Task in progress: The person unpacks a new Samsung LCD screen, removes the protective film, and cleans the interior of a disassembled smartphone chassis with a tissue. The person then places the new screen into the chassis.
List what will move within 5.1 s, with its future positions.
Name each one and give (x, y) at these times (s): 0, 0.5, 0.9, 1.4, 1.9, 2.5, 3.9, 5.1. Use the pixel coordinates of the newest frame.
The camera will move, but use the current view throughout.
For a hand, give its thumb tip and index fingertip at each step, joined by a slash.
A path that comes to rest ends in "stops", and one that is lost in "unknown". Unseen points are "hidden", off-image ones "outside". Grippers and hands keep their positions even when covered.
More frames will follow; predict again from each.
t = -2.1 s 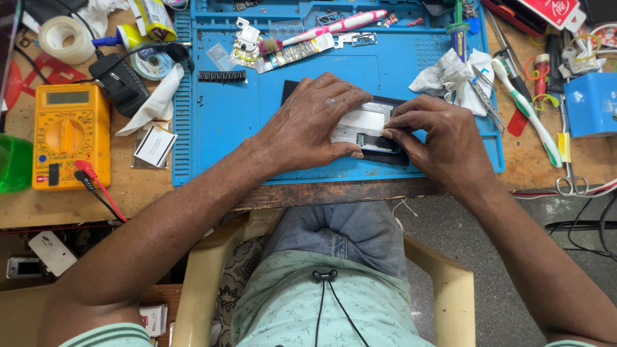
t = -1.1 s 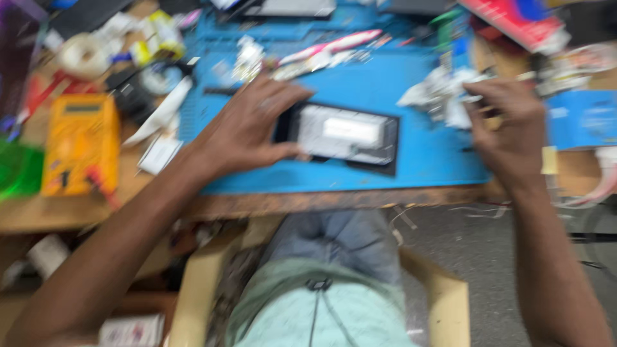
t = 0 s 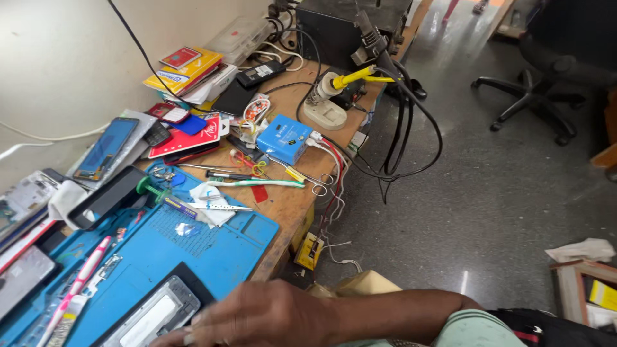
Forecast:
crumpled white tissue: (213, 188) (217, 157) stops
folded white tissue: (212, 203) (212, 203) (212, 203) (209, 192) (386, 236) (329, 343) (291, 339) outside
left hand: (212, 321)/(187, 304) outside outside outside/(187, 330) (235, 324)/(211, 297) (311, 328)/(303, 316) (267, 329)/(259, 323) outside
right hand: (235, 321)/(218, 308) (237, 202)/(235, 194) (238, 179)/(241, 174) (235, 204)/(240, 196) (384, 221)/(382, 217) (337, 318)/(334, 310) (304, 322)/(298, 315) (297, 309)/(292, 304)

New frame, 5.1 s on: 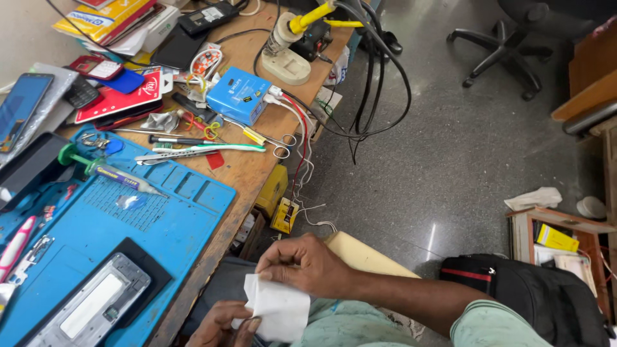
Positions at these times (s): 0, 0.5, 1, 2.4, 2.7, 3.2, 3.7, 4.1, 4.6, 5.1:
folded white tissue: (278, 308) (264, 315) (261, 292) (84, 310) (97, 300) (104, 296) (117, 277) (127, 262) (140, 243) hidden
left hand: (251, 313)/(244, 311) (248, 316)/(238, 302) (256, 302)/(253, 296) outside outside outside outside/(3, 343) outside/(8, 339) outside/(4, 342) outside/(7, 339)
right hand: (260, 274)/(255, 270) (263, 304)/(241, 276) (264, 293)/(251, 278) (80, 289)/(57, 312) (126, 271)/(94, 298) (145, 266)/(108, 300) (152, 258)/(113, 294) (136, 267)/(102, 296) (144, 236)/(118, 254) (81, 312)/(47, 341)

